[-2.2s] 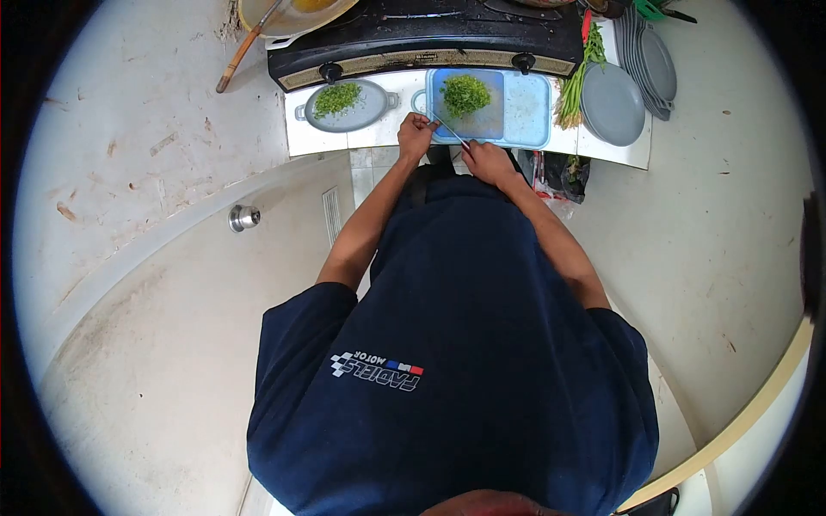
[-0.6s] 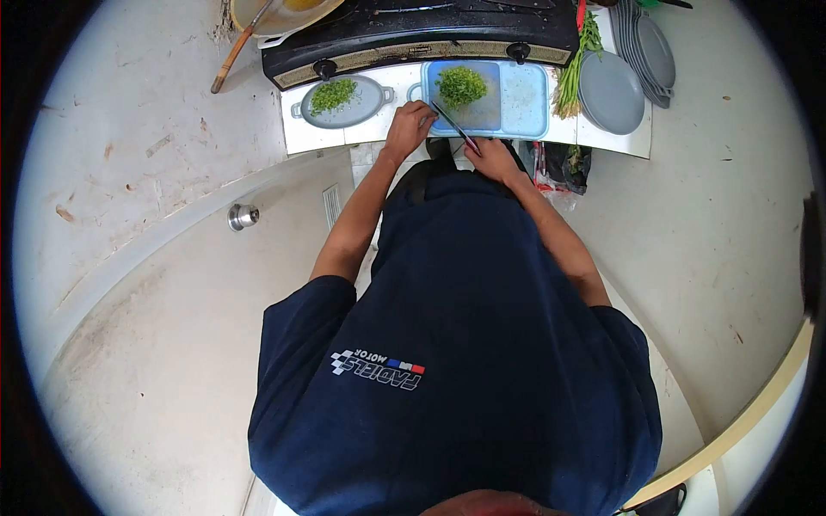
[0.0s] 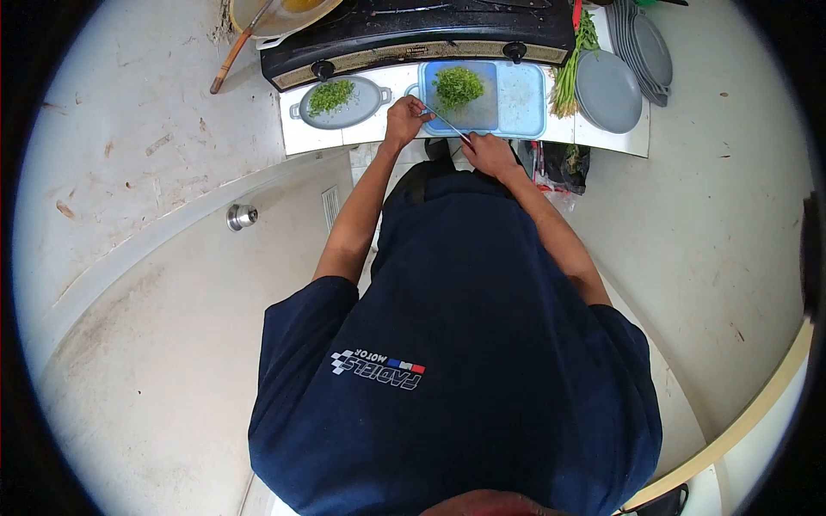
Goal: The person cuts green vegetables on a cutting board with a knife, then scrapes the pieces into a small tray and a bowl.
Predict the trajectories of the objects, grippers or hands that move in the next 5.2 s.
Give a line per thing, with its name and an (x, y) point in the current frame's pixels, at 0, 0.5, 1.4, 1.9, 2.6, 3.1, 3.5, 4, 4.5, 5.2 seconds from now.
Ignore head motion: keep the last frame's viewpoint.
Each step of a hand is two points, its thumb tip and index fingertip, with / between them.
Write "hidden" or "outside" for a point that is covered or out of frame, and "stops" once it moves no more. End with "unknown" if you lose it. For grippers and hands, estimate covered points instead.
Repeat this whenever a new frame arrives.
red-handled kitchen knife: (456, 129) (460, 129) (459, 131) (462, 127) (459, 130) (454, 134) (459, 129) (452, 134) (466, 120) (474, 121)
left hand: (435, 117)/(422, 112) (433, 117)/(420, 115) (434, 118)/(421, 115) (432, 118)/(421, 115) (432, 117)/(421, 114) (431, 118)/(421, 116) (432, 117)/(421, 116) (429, 119)/(420, 116) (433, 119)/(437, 99) (438, 121)/(442, 92)
right hand: (463, 147)/(473, 145) (467, 147)/(477, 146) (467, 147)/(477, 145) (471, 145)/(482, 142) (470, 148)/(480, 144) (464, 152)/(474, 148) (469, 149)/(480, 146) (461, 151)/(473, 147) (472, 133)/(485, 132) (482, 136)/(495, 134)

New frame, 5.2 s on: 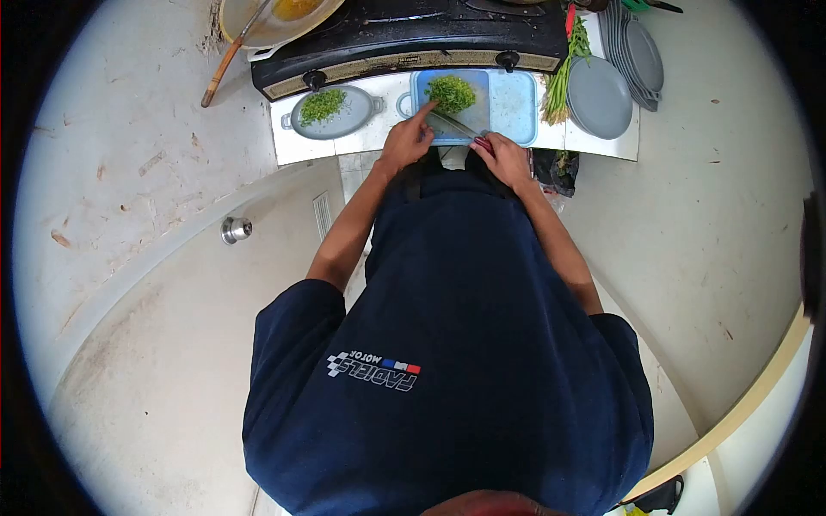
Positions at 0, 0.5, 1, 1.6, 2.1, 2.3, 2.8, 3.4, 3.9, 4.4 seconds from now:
red-handled kitchen knife: (467, 132) (455, 141) (453, 131) (469, 132) (529, 142) (535, 143) (537, 118) (532, 117) (521, 157) (447, 183)
blue plastic cutting board: (474, 107) (474, 107) (474, 107) (474, 107) (474, 107) (474, 107) (474, 107) (472, 108) (451, 143) (379, 176)
pile of chopped green vegetables: (450, 94) (450, 94) (450, 94) (450, 94) (450, 94) (450, 94) (450, 94) (449, 96) (420, 138) (340, 178)
left hand: (431, 132)/(435, 103) (411, 145)/(406, 126) (419, 136)/(415, 116) (426, 127)/(430, 105) (477, 110)/(482, 102) (497, 112)/(501, 106) (436, 116)/(434, 109) (424, 117)/(400, 122) (380, 152)/(380, 149) (301, 195)/(321, 187)
right hand: (475, 146)/(487, 144) (468, 155)/(478, 152) (464, 143)/(475, 142) (478, 146)/(489, 149) (528, 149)/(533, 158) (534, 149)/(539, 158) (535, 137)/(544, 138) (529, 137)/(537, 136) (515, 179)/(524, 181) (448, 205)/(459, 204)

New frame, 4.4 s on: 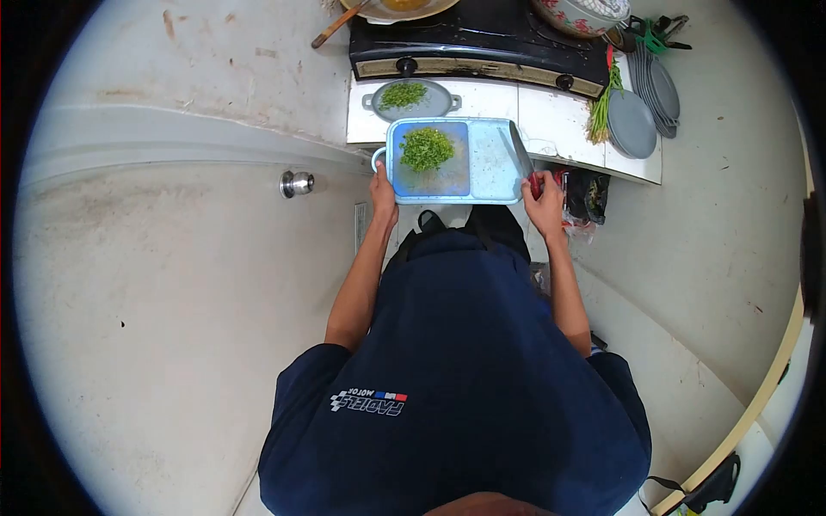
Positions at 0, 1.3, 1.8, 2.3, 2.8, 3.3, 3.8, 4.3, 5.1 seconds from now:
red-handled kitchen knife: (527, 163) (468, 104) (457, 97) (450, 100) (437, 101) (433, 88) (429, 96) (434, 97) (470, 75)
blue plastic cutting board: (456, 160) (463, 145) (463, 141) (461, 135) (461, 133) (459, 130) (458, 127) (458, 128) (456, 136)
pile of chopped green vegetables: (426, 148) (433, 134) (431, 119) (426, 111) (416, 103) (408, 95) stops
left hand: (377, 163)/(395, 163) (389, 139)/(408, 141) (388, 140)/(407, 138) (388, 136)/(405, 131) (388, 134)/(403, 130) (390, 134)/(406, 129) (385, 132)/(403, 128) (385, 133)/(404, 129) (381, 139)/(401, 135)
right hand: (526, 182)/(534, 183) (484, 107)/(482, 104) (472, 102)/(469, 100) (462, 100)/(464, 98) (449, 102)/(452, 98) (452, 92)/(448, 84) (446, 102)/(436, 91) (452, 101)/(443, 93) (491, 74)/(480, 67)

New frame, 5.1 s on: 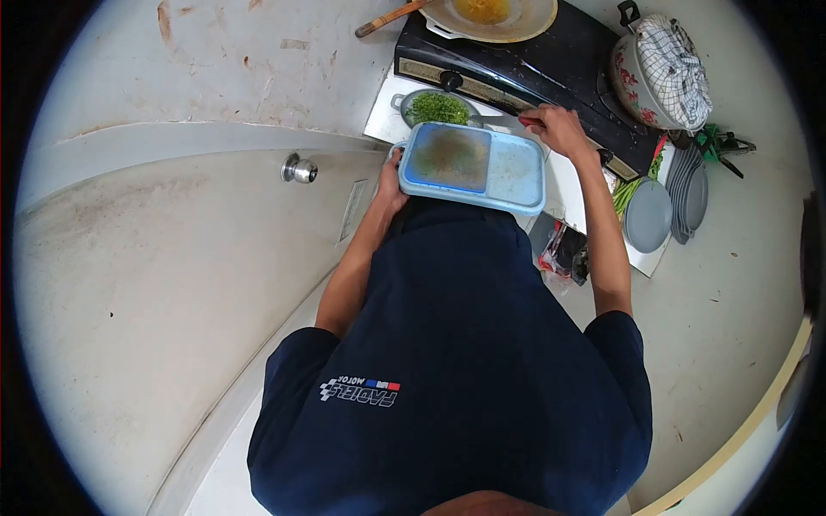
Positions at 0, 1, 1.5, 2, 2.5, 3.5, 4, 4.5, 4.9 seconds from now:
red-handled kitchen knife: (511, 121) (484, 125) (483, 128) (489, 126) (488, 124) (468, 112) (478, 111) stops
blue plastic cutting board: (474, 168) (487, 181) (490, 179) (491, 177) (491, 179) (492, 180) (490, 177) stops
left hand: (397, 149)/(419, 150) (414, 149)/(436, 155) stops
right hand: (533, 130)/(525, 117) (509, 133)/(498, 126) (508, 134)/(496, 125) (513, 133)/(503, 124) (509, 132)/(500, 122) (493, 99)/(486, 102) (504, 102)/(497, 102) (510, 108)/(495, 105) (507, 119)/(498, 110)

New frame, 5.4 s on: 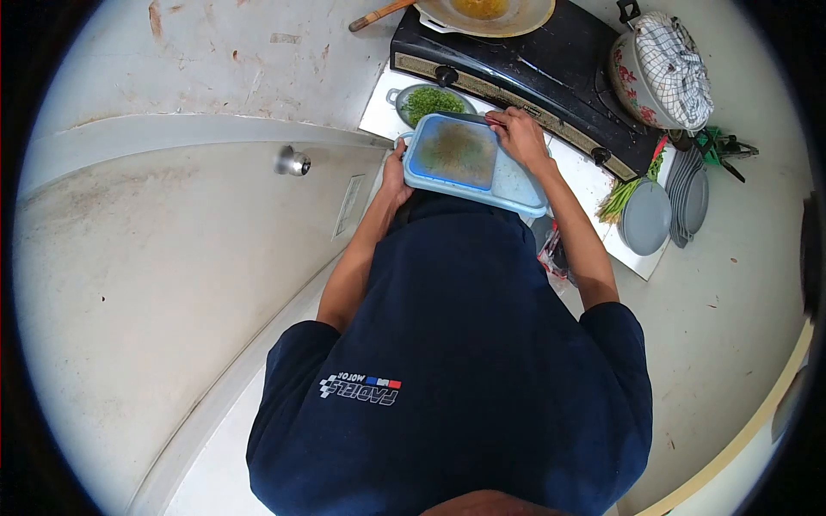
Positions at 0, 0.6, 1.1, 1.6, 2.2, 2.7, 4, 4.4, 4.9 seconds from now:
red-handled kitchen knife: (475, 117) (470, 115) (476, 124) (478, 126) (492, 123) (513, 175) (591, 217) (591, 194) (588, 192)
blue plastic cutting board: (476, 164) (476, 168) (476, 169) (469, 163) (426, 168) (431, 172) (545, 199) (548, 183) (551, 177)
left hand: (401, 139)/(426, 144) (399, 142)/(424, 146) (400, 141)/(426, 146) (391, 142)/(416, 142) (341, 174)/(365, 169) (345, 156)/(368, 157) (491, 176)/(491, 183) (489, 175)/(484, 177) (502, 185)/(486, 166)
right hand: (495, 127)/(490, 116) (490, 129)/(483, 118) (493, 134)/(487, 125) (499, 149)/(490, 133) (501, 138)/(507, 135) (495, 199)/(511, 190) (583, 236)/(596, 229) (587, 217)/(598, 202) (586, 215)/(598, 199)

